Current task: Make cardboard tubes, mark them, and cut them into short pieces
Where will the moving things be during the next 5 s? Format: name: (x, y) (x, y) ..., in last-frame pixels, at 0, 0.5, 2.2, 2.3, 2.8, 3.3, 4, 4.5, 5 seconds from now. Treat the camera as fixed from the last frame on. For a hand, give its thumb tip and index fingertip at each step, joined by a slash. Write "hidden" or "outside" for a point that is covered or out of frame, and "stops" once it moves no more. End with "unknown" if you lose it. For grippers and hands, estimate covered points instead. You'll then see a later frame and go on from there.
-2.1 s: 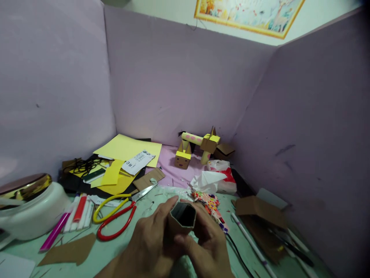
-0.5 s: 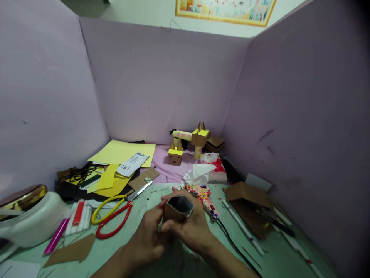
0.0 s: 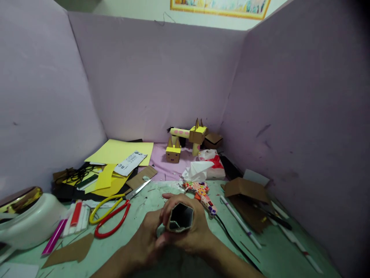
brown cardboard tube: (178, 222) (175, 235) (181, 217) (182, 218) (160, 198) (146, 192) (140, 192) (153, 195) (155, 205)
left hand: (174, 236)/(178, 231) (175, 247)/(182, 221) unknown
right hand: (154, 252)/(168, 223) outside/(156, 216) (163, 230)/(167, 200) (164, 226)/(168, 203) (159, 235)/(169, 176) (150, 228)/(155, 212) (169, 197)/(169, 196) (162, 217)/(164, 218) (172, 190)/(180, 200)

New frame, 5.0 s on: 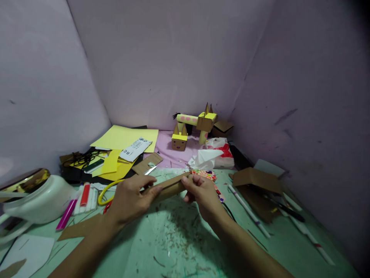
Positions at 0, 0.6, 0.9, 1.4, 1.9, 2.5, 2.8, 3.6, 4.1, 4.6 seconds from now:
brown cardboard tube: (162, 191) (150, 235) (154, 238) (166, 230) (162, 237) (165, 227) (168, 221) (168, 216) (169, 213) (165, 208)
colorful patterned hot glue gun: (208, 177) (208, 177) (208, 177) (208, 177) (208, 177) (208, 177) (208, 177) (208, 177) (207, 180) (218, 184)
left hand: (158, 186)/(158, 181) (165, 202)/(162, 214) (163, 218)/(164, 223) (169, 217)/(177, 220) (165, 212)/(176, 216) (167, 211)/(180, 212) (170, 210)/(185, 207) (159, 205)/(168, 208) (160, 218)/(169, 205) (158, 212)/(166, 202)
right hand: (180, 176)/(188, 187) (162, 216)/(173, 219) (164, 220)/(173, 224) (172, 222)/(179, 229) (173, 226)/(182, 241) (171, 224)/(177, 234) (176, 214)/(183, 228) (185, 202)/(188, 207) (207, 189)/(213, 190) (214, 202)/(214, 199)

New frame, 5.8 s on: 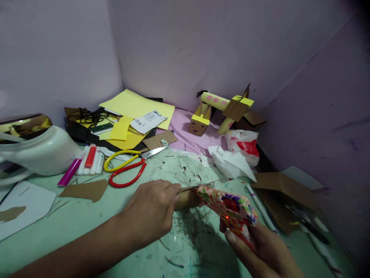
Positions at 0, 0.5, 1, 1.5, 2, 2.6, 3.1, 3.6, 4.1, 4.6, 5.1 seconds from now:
brown cardboard tube: (179, 201) (179, 200) (179, 200) (181, 199) (182, 199) (181, 200) (181, 198) (186, 198) (192, 211) (196, 214) (201, 215)
colorful patterned hot glue gun: (230, 208) (239, 206) (237, 208) (251, 204) (254, 200) (243, 210) (235, 176) (265, 181) stops
left hand: (174, 197)/(181, 195) (174, 197)/(180, 194) (175, 197)/(181, 194) (175, 196)/(181, 190) (174, 195)/(182, 190) (175, 195)/(181, 189) (174, 192)/(180, 189) (174, 188)/(179, 188) (189, 199)/(187, 207) (189, 202)/(191, 215) (189, 208)/(214, 205)
right hand: (225, 228)/(217, 226) (231, 226)/(225, 227) (231, 232)/(225, 231) (241, 223)/(236, 217) (245, 215)/(239, 209) (236, 231)/(227, 222) (231, 184)/(228, 187) (213, 198)/(212, 190) (200, 222)/(197, 215) (199, 222)/(203, 222) (201, 224)/(208, 228)

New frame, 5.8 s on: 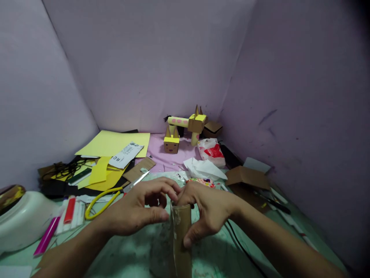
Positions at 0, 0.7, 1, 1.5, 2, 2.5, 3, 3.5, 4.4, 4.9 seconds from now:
brown cardboard tube: (182, 240) (191, 253) (188, 253) (188, 250) (189, 253) (187, 245) (187, 245) (190, 246) (182, 203) (181, 201)
left hand: (172, 214)/(175, 203) (182, 234)/(167, 234) (184, 228)/(165, 233) (180, 223)/(164, 232) (177, 215)/(166, 226) (179, 211)/(168, 222) (181, 215)/(169, 222) (182, 219)/(179, 226) (184, 218)/(188, 197) (182, 215)/(186, 198)
right hand: (186, 261)/(183, 236) (190, 240)/(202, 237) (195, 238)/(203, 239) (198, 245)/(207, 240) (198, 248)/(205, 238) (185, 262)/(195, 235) (185, 263)/(196, 233) (188, 263)/(195, 232) (187, 201)/(204, 200) (191, 207)/(203, 206)

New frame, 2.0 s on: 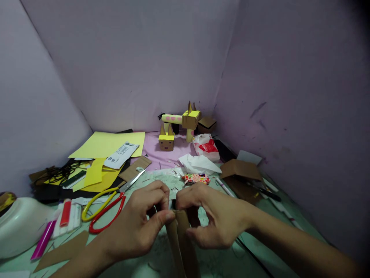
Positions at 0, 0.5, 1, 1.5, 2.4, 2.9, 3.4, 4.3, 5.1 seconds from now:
brown cardboard tube: (183, 244) (181, 237) (181, 237) (184, 238) (176, 199) (175, 197) (179, 196) (171, 199) (168, 209)
left hand: (171, 210)/(160, 221) (172, 206)/(162, 217) (174, 209)/(163, 217) (176, 213)/(173, 220) (178, 212)/(183, 192) (176, 210)/(181, 193) (184, 215)/(183, 202) (174, 215)/(179, 190) (167, 219)/(174, 197)
right hand: (191, 239)/(198, 229) (180, 253)/(188, 227) (180, 254)/(189, 225) (182, 254)/(188, 225) (181, 196)/(197, 194) (184, 201)/(195, 199) (162, 233)/(165, 182) (188, 235)/(184, 190) (191, 220)/(185, 233)

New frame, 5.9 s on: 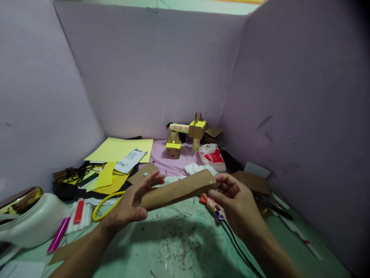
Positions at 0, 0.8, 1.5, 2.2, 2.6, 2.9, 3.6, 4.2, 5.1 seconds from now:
brown cardboard tube: (175, 192) (165, 201) (159, 219) (174, 222) (165, 228) (166, 229) (166, 230) (168, 233) (163, 224)
left hand: (148, 213)/(161, 173) (160, 213)/(154, 179) (163, 208)/(164, 212) (136, 188)/(136, 185) (159, 241)/(168, 221) (158, 238)/(168, 227) (157, 240)/(168, 231) (157, 243)/(170, 234) (167, 208)/(168, 195)
right hand: (205, 193)/(212, 183) (184, 200)/(185, 192) (181, 203)/(189, 189) (185, 231)/(169, 209) (186, 231)/(169, 213) (186, 229)/(169, 214) (185, 229)/(170, 215) (190, 234)/(172, 220) (168, 238)/(154, 212)

